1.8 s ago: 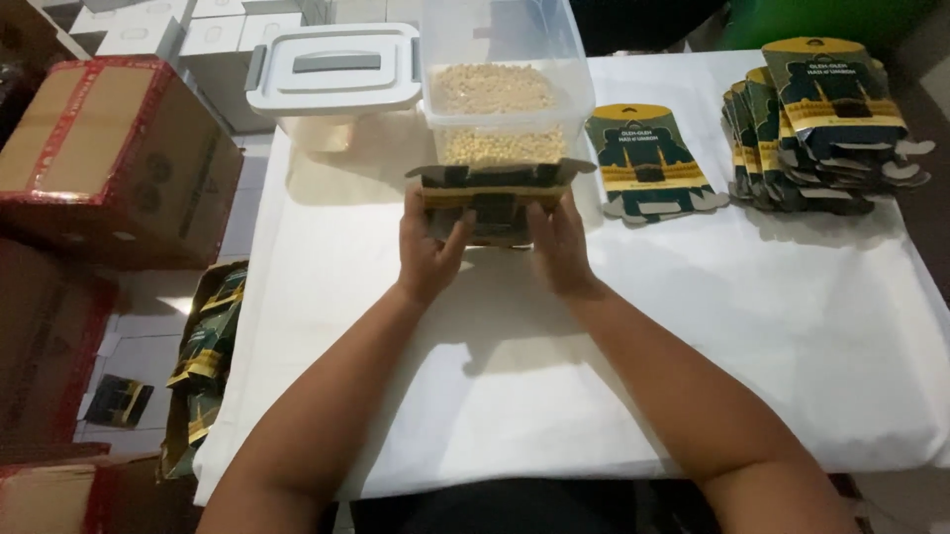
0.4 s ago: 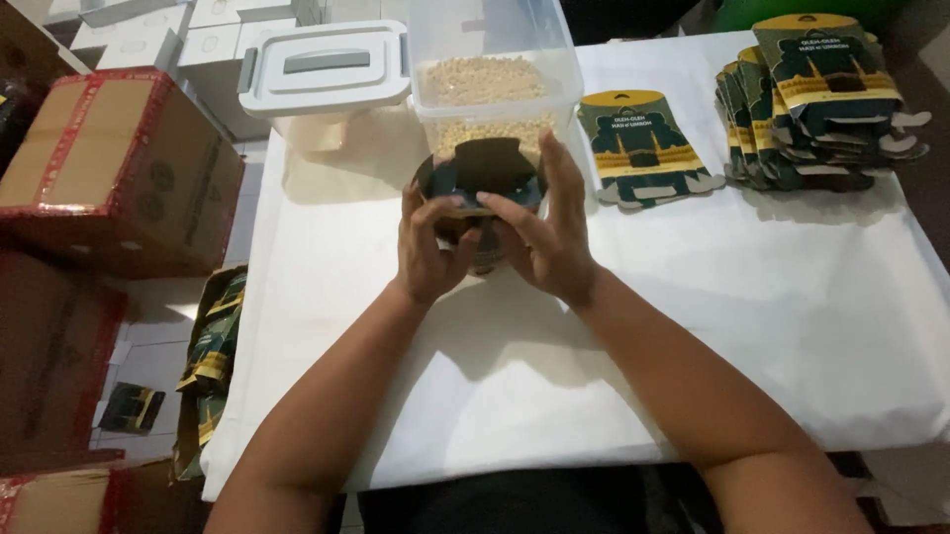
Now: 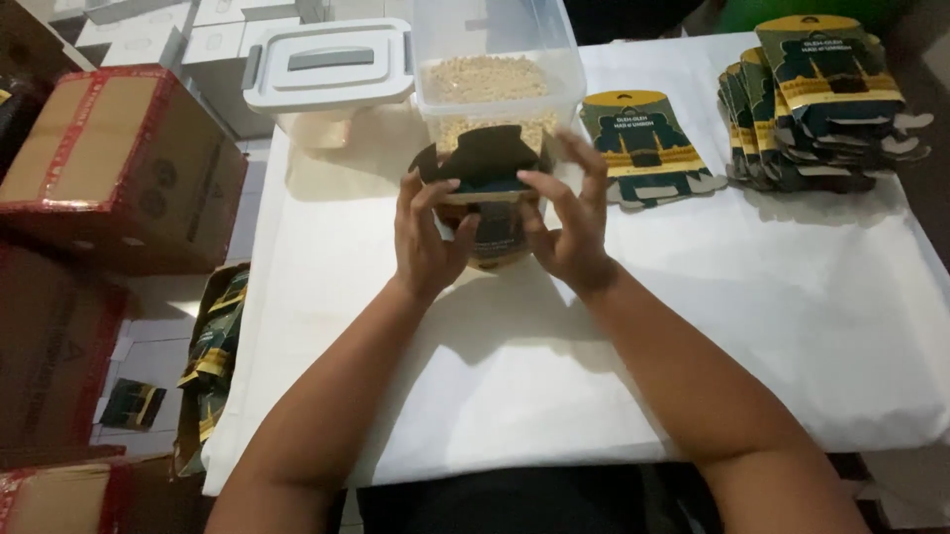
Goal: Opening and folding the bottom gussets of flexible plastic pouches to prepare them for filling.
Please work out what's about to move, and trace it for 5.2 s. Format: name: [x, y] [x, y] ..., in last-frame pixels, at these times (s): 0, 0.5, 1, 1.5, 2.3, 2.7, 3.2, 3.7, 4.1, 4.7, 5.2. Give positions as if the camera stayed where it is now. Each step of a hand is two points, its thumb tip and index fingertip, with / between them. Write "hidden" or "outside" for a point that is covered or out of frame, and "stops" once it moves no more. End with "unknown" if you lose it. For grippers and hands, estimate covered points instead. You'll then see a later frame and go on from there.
green and yellow carton pouch: [487, 196] [482, 180] [485, 186] [481, 185] [484, 173] [500, 184] [504, 183] [503, 173] [492, 172] [505, 201] [501, 198]
left hand: [477, 215]/[452, 187] [501, 230]/[499, 199] [495, 243]/[478, 199] [505, 249]/[497, 218] [481, 243]/[441, 184] [474, 212]/[449, 167] [489, 227]/[506, 200] [503, 233]/[496, 210] [481, 209]/[457, 186] [491, 223]/[490, 208] [499, 223]/[485, 205]
right hand: [527, 203]/[517, 179] [507, 228]/[520, 191] [496, 224]/[497, 208] [484, 253]/[497, 208] [497, 219]/[527, 170] [542, 199]/[532, 163] [491, 245]/[501, 188] [501, 226]/[498, 216] [538, 213]/[543, 167] [484, 216]/[502, 167] [495, 204]/[508, 213]

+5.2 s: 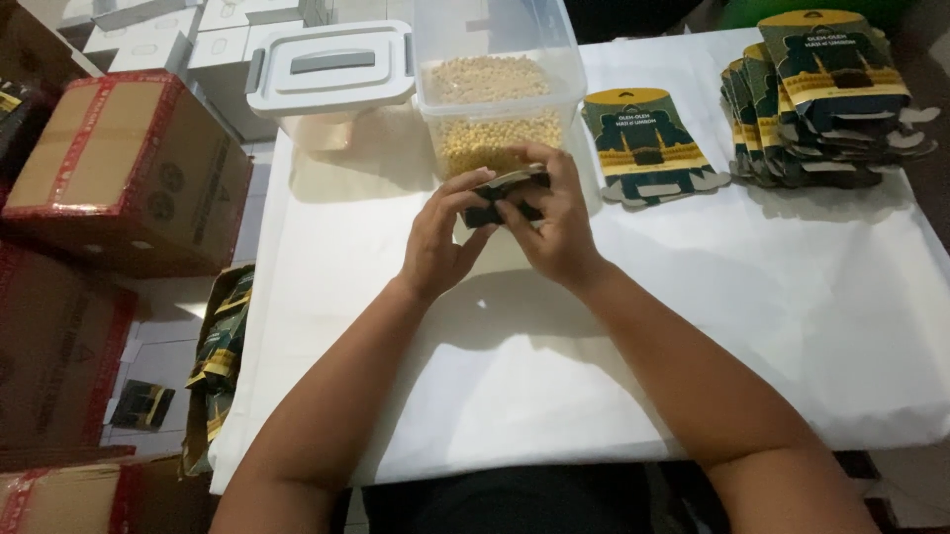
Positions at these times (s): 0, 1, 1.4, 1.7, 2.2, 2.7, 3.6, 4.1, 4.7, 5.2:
green and yellow carton pouch: [502, 196] [484, 205] [473, 191] [471, 187] [480, 178] [469, 180] [501, 215] [498, 212] [491, 186] [494, 208]
left hand: [500, 221]/[486, 202] [490, 213]/[492, 199] [491, 210]/[484, 198] [486, 204]/[477, 197] [463, 212]/[441, 169] [437, 190]/[395, 146] [514, 266]/[484, 220] [514, 260]/[478, 215] [489, 229]/[445, 170] [503, 242]/[462, 197]
right hand: [496, 201]/[509, 211] [502, 203]/[496, 174] [494, 212]/[495, 177] [492, 214]/[493, 184] [514, 197]/[515, 164] [493, 218]/[513, 167] [488, 228]/[510, 160] [502, 222]/[515, 160] [494, 220]/[519, 161] [504, 237]/[521, 152]

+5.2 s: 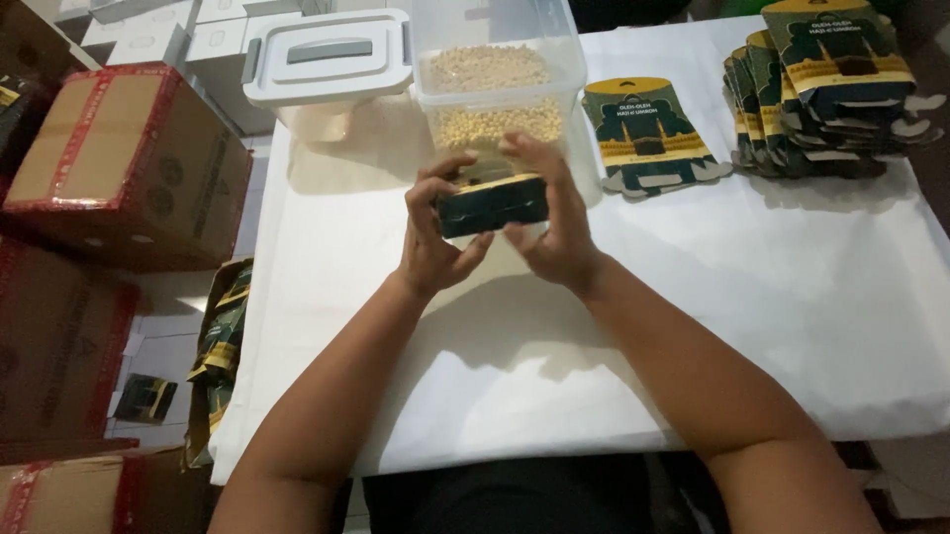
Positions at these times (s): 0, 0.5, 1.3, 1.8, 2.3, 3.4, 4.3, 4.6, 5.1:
green and yellow carton pouch: [491, 199] [490, 204] [483, 130] [484, 179] [468, 176] [482, 186] [481, 189] [481, 197] [470, 197]
left hand: [501, 234]/[460, 188] [495, 250]/[464, 192] [429, 157]/[419, 142] [503, 211]/[432, 131] [481, 195]/[408, 129] [515, 229]/[447, 141] [451, 186]/[438, 163] [447, 182]/[440, 192] [457, 176]/[442, 197]
right hand: [502, 228]/[519, 141] [484, 235]/[509, 190] [517, 173]/[557, 119] [509, 185]/[522, 146] [531, 157]/[533, 160] [516, 205]/[511, 188] [506, 195]/[530, 140] [502, 201]/[519, 181] [461, 228]/[472, 159]

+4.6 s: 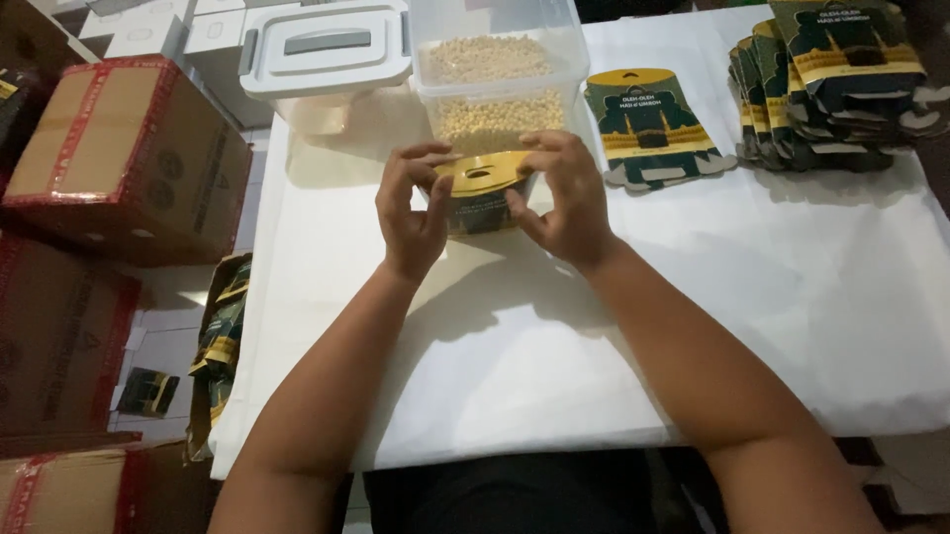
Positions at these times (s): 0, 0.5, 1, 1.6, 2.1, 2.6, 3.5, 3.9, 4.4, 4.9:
green and yellow carton pouch: [482, 190] [471, 190] [485, 194] [374, 202] [191, 279] hidden hidden hidden hidden hidden
green and yellow carton pouch: [650, 126] [650, 126] [650, 126] [650, 126] [650, 126] [650, 126] [640, 118] [673, 38] [465, 167] [504, 163]
left hand: [448, 175]/[441, 185] [458, 169]/[443, 190] [436, 169]/[436, 134] [366, 251]/[360, 223] [161, 300]/[148, 289] [315, 207]/[311, 190] [520, 255]/[523, 223] [486, 213]/[511, 201] [438, 174]/[442, 162] [485, 203]/[456, 170]
right hand: [504, 194]/[521, 173] [462, 222]/[473, 152] [514, 183]/[515, 151] [467, 242]/[460, 212] [459, 251]/[456, 216] [474, 241]/[467, 211] [629, 122]/[640, 126] [672, 46]/[689, 38] [560, 149]/[559, 123] [521, 159]/[528, 125]

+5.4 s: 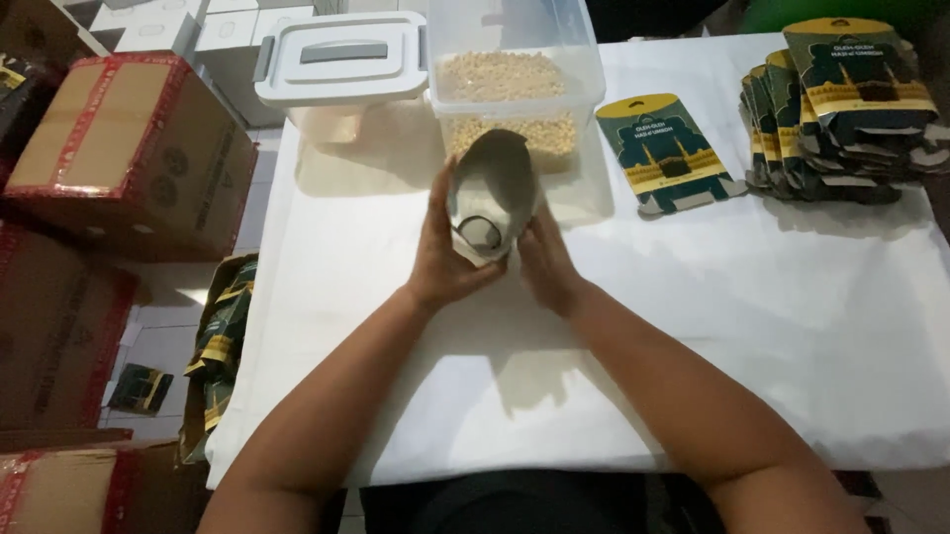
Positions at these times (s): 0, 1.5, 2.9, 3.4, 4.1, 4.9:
green and yellow carton pouch: [493, 193] [472, 184] [482, 182] [512, 183] [496, 188] [486, 184]
left hand: [505, 255]/[443, 158] [441, 190]/[453, 168] [478, 260]/[447, 187] [468, 217]/[458, 184] [505, 257]/[499, 237] [497, 251]/[472, 224]
right hand: [526, 234]/[513, 159] [510, 242]/[504, 215] [489, 279]/[496, 208] [524, 206]/[537, 178] [511, 242]/[506, 229] [485, 263]/[486, 232]

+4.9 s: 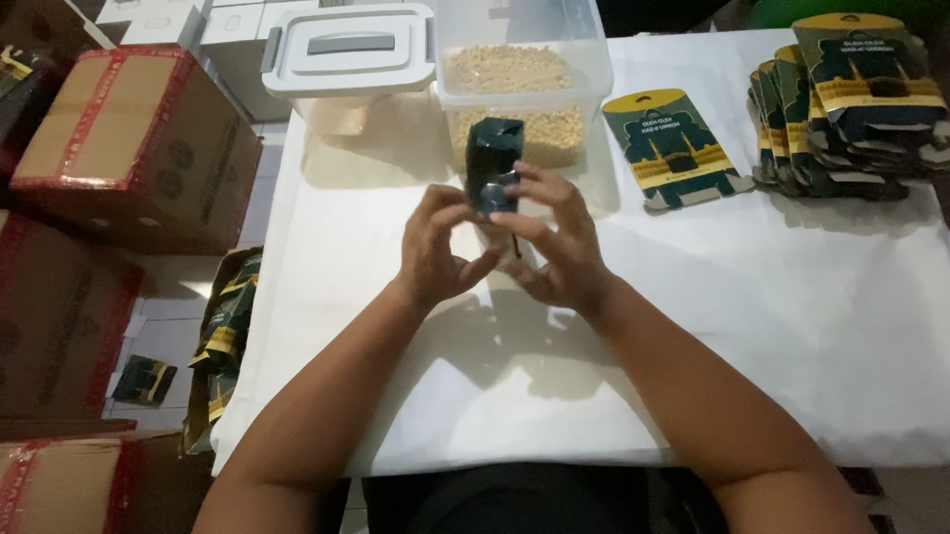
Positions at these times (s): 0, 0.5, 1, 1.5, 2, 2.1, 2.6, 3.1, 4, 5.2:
green and yellow carton pouch: [496, 175] [495, 194] [511, 201] [509, 200] [499, 202] [494, 200] [488, 200] [483, 205] [496, 168] [508, 217]
left hand: [505, 243]/[481, 216] [479, 208]/[458, 200] [502, 226]/[494, 208] [506, 229]/[494, 207] [494, 211]/[493, 192] [495, 213]/[497, 193] [506, 221]/[505, 208] [498, 235]/[493, 215] [463, 195]/[453, 161] [513, 268]/[488, 220]
right hand: [493, 255]/[495, 224] [525, 225]/[527, 192] [497, 210]/[508, 212] [507, 214]/[519, 225] [537, 220]/[513, 189] [525, 215]/[512, 180] [509, 211]/[498, 194] [502, 217]/[494, 200] [538, 192]/[536, 163] [516, 226]/[528, 184]

